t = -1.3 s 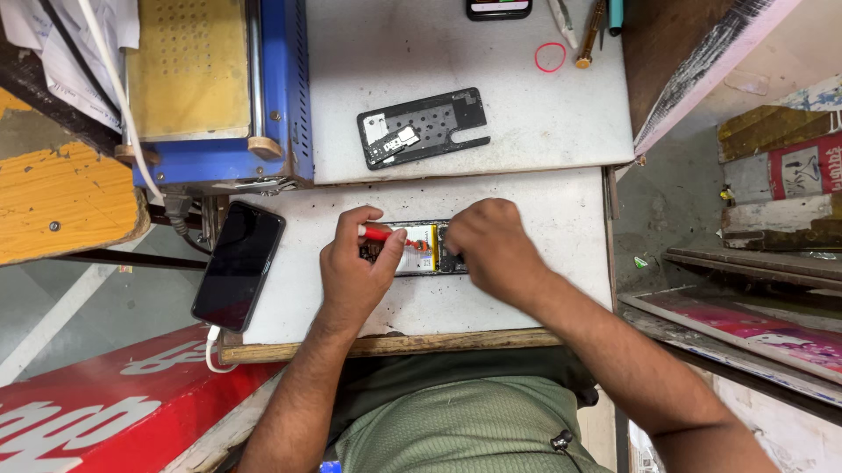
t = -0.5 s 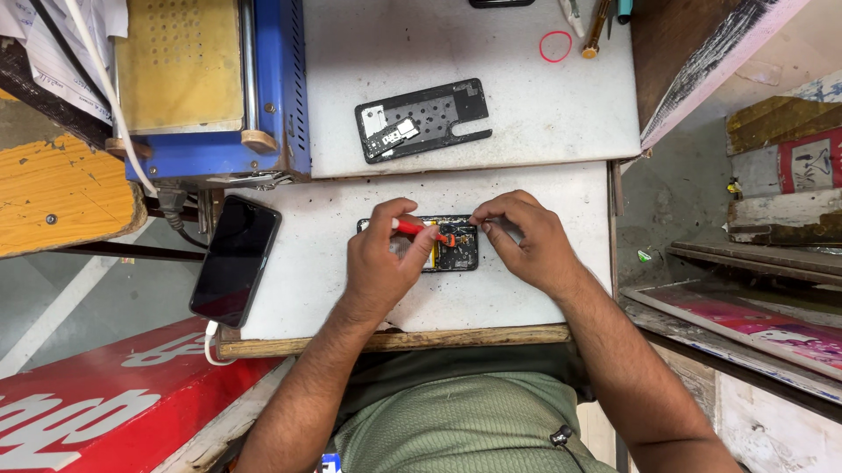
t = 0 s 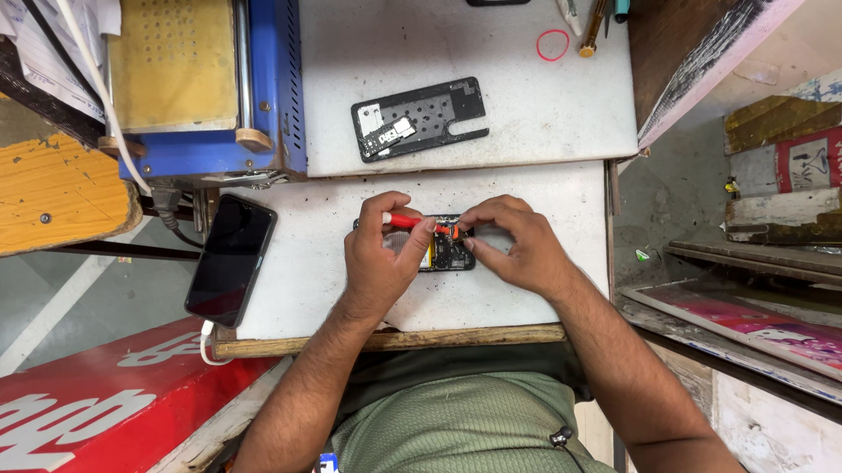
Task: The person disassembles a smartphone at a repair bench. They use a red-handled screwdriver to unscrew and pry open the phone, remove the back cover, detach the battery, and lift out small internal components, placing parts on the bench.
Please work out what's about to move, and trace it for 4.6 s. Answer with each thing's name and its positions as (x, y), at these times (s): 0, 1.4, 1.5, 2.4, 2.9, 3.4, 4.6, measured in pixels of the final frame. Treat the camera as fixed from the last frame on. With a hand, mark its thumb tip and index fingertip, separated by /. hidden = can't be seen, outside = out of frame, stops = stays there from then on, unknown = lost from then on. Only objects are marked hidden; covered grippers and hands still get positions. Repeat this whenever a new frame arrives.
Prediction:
red-handled screwdriver: (418, 225) hidden hidden (435, 218) (416, 206) (433, 206) (452, 211)
left hand: (427, 225)/(405, 200) (444, 214)/(449, 190) (451, 216)/(436, 194) (437, 217)/(447, 186) (434, 203)/(412, 180) (452, 207)/(430, 182) (468, 216)/(454, 184)
right hand: (471, 244)/(469, 222) (474, 219)/(473, 207) (474, 219)/(471, 206) (467, 227)/(470, 205) (465, 228)/(471, 206) (468, 224)/(469, 201) (486, 209)/(489, 195)

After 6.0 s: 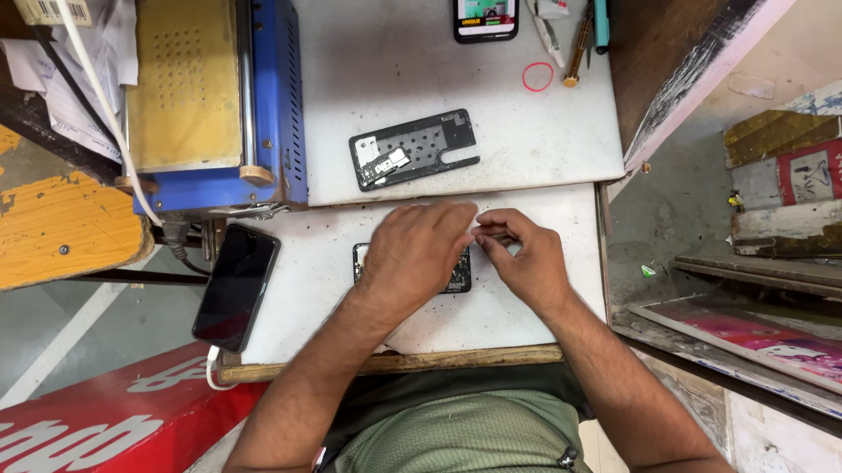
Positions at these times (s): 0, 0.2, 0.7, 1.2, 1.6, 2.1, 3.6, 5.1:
red-handled screwdriver: hidden hidden hidden hidden (453, 225) (441, 223) (387, 253) hidden
left hand: (474, 239)/(471, 207) (475, 242)/(464, 227) (470, 237)/(483, 210) (467, 239)/(488, 209) (473, 225)/(453, 205) (458, 218)/(438, 201) (398, 249)/(368, 227) (444, 269)/(461, 250)
right hand: (481, 240)/(481, 219) (486, 240)/(486, 212) (479, 243)/(479, 206) (479, 246)/(482, 207) (480, 241)/(476, 204) (478, 245)/(482, 207) (474, 219)/(465, 208) (461, 223)/(457, 210)

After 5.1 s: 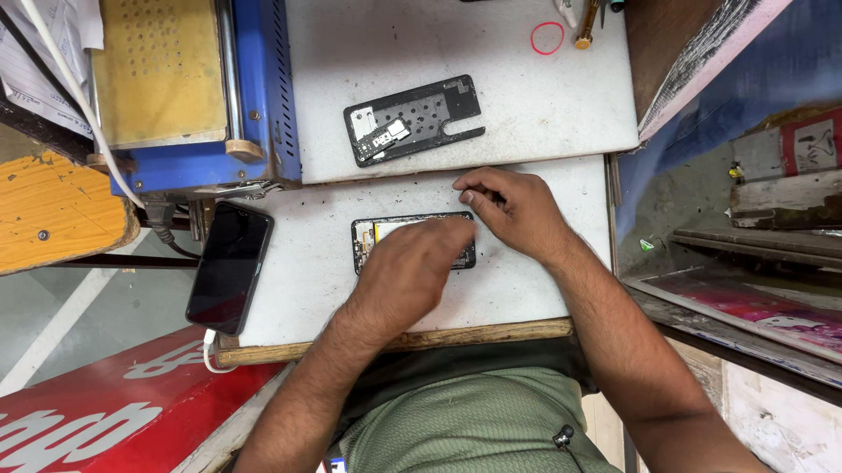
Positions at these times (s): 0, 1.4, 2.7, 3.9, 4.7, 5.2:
left hand: (447, 248)/(465, 228) (463, 238)/(454, 229) (457, 249)/(459, 206) (445, 212)/(431, 187) (461, 209)/(450, 183) (464, 208)/(449, 189)
right hand: (462, 200)/(458, 186) (463, 236)/(447, 208) (471, 233)/(454, 208) (473, 196)/(463, 175) (474, 197)/(464, 154) (474, 202)/(459, 155)

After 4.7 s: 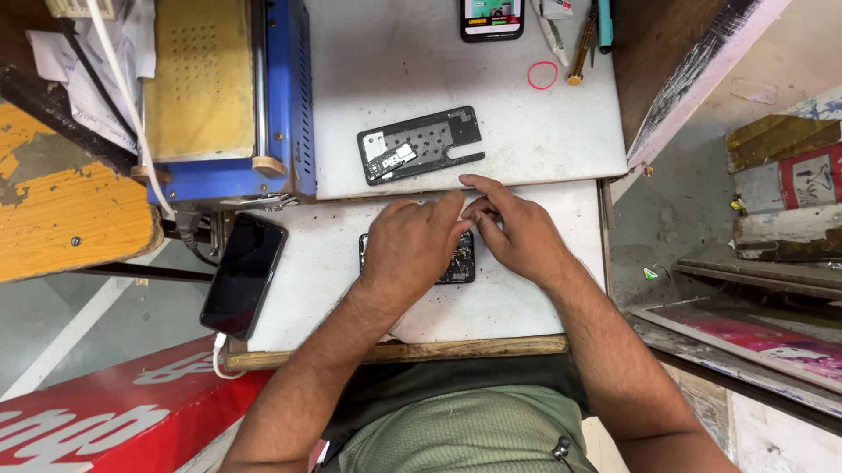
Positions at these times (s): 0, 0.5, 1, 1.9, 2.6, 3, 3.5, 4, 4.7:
red-handled screwdriver: hidden hidden hidden (452, 224) (418, 213) (427, 248) hidden hidden (419, 237)
left hand: (463, 229)/(453, 204) (466, 228)/(452, 209) (468, 224)/(450, 201) (456, 237)/(459, 203) (432, 212)/(407, 188) (445, 252)/(426, 223) (447, 273)/(466, 256) (455, 254)/(464, 233) (437, 234)/(413, 215)
right hand: (476, 218)/(467, 177) (476, 223)/(462, 178) (476, 234)/(458, 186) (477, 236)/(459, 201) (468, 231)/(471, 221) (468, 228)/(466, 219) (469, 230)/(463, 219) (473, 230)/(465, 218) (457, 254)/(455, 239)

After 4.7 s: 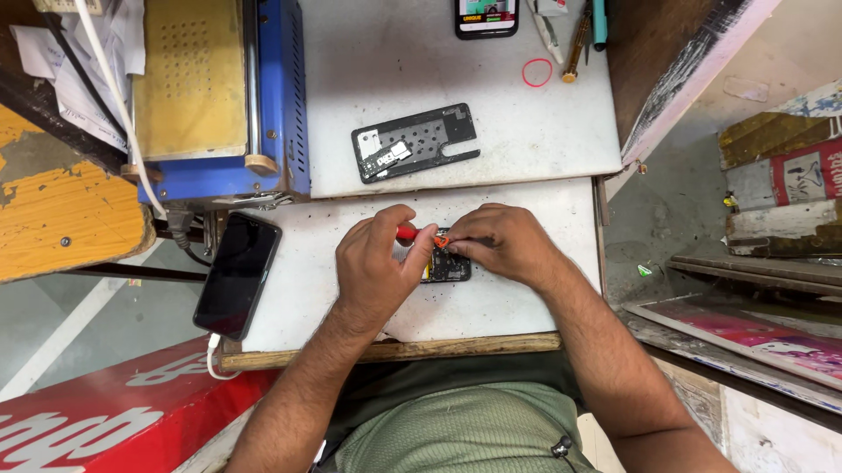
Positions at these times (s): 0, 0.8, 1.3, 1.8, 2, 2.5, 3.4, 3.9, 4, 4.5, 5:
red-handled screwdriver: (414, 235) (365, 255) (405, 270) (405, 269) (405, 271) hidden hidden hidden hidden hidden (420, 271)
left hand: (433, 233)/(409, 213) (377, 248)/(350, 234) (418, 266)/(403, 245) (419, 267)/(401, 245) (421, 267)/(405, 247) (444, 274)/(450, 262) (431, 281)/(456, 261) (430, 275)/(457, 255) (441, 273)/(425, 265) (446, 278)/(428, 268) (432, 273)/(421, 251)
right hand: (453, 252)/(451, 237) (441, 147)/(425, 125) (491, 232)/(476, 222) (492, 231)/(473, 224) (492, 232)/(473, 224) (486, 246)/(464, 233) stops

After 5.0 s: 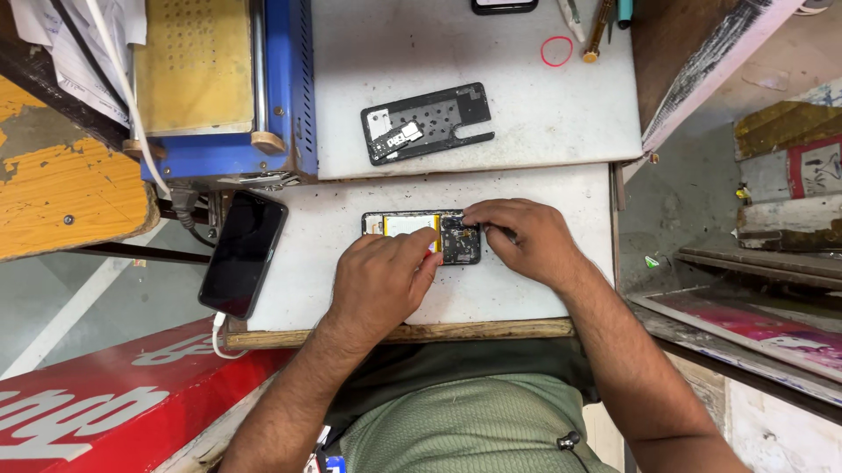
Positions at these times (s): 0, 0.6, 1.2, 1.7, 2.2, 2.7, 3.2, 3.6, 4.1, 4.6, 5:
red-handled screwdriver: (428, 258) hidden hidden (454, 248) hidden hidden hidden hidden hidden (426, 231) (386, 220)
left hand: (439, 260)/(430, 237) (444, 261)/(440, 239) (438, 260)/(461, 239) (471, 255)/(456, 228) (468, 273)/(501, 254) (470, 258)/(495, 241) (483, 257)/(478, 228) (461, 264)/(483, 256) (462, 268)/(488, 247) (439, 232)/(417, 208) (396, 213)/(375, 198)
right hand: (491, 230)/(470, 217) (490, 230)/(470, 217) (493, 230)/(469, 216) (491, 227)/(470, 214) (487, 230)/(469, 217) (488, 236)/(472, 213) (484, 227)/(470, 212) (491, 229)/(467, 215) (491, 232)/(469, 214) (475, 248)/(468, 221) (495, 213)/(499, 197)

